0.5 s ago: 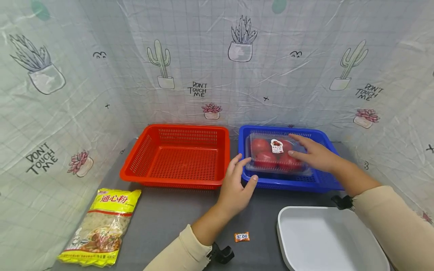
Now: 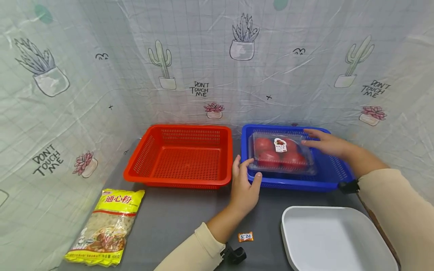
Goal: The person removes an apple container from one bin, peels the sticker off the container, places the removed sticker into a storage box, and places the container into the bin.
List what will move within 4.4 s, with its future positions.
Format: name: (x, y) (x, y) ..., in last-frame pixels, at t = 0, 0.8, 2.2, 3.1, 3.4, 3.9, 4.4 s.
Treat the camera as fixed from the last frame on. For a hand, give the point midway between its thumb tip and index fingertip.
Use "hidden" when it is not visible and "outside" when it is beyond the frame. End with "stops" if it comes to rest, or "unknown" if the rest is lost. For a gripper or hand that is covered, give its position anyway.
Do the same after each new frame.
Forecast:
clear plastic container of red apples: (281, 154) (279, 153) (286, 146) (281, 145) (279, 145) (220, 173) (176, 208)
white sticker with red fruit picture: (280, 145) (280, 145) (281, 139) (279, 134) (278, 132) (220, 160) (174, 193)
left hand: (256, 167) (251, 166) (251, 166) (247, 152) (226, 148) (168, 170) (121, 207)

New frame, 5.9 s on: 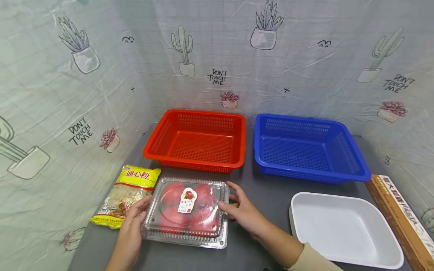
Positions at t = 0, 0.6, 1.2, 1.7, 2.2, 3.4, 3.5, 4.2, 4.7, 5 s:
white sticker with red fruit picture: (188, 200) (187, 201) (187, 201) (187, 201) (187, 202) (186, 204) (186, 204) (191, 198) (230, 193) (261, 201)
left hand: (145, 203) (164, 205) (172, 208) stops
right hand: (222, 191) (215, 187) (193, 193) (189, 195) (188, 197) (185, 193) (186, 193) (192, 186) (231, 182) (263, 191)

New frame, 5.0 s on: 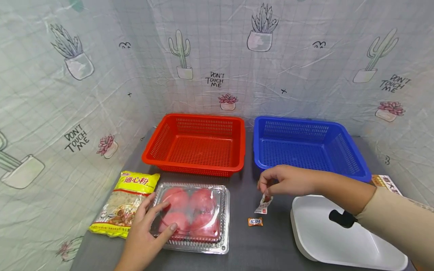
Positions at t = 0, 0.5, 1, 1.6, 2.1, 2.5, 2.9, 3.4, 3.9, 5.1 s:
white sticker with red fruit picture: (263, 205) (314, 215) (334, 234) stops
left hand: (173, 215) (172, 215) (173, 214) (173, 214) (173, 214) (174, 213) (172, 213) (163, 203) (146, 177) (150, 153)
right hand: (265, 194) (315, 203) (332, 224) (327, 225) (328, 221) (317, 205) (279, 186) (249, 188) (231, 191) (218, 197)

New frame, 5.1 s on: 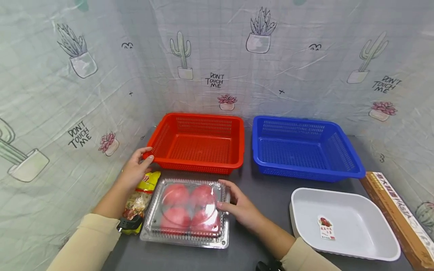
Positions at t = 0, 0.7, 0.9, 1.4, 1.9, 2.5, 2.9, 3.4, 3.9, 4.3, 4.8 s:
clear plastic container of red apples: (189, 212) (188, 211) (190, 211) (194, 211) (197, 189) (199, 143) (196, 127) (193, 124) (190, 127) (192, 131) (189, 135)
right hand: (216, 193) (216, 191) (216, 189) (221, 188) (230, 166) (231, 123) (225, 110) (219, 110) (212, 112) (212, 115) (208, 118)

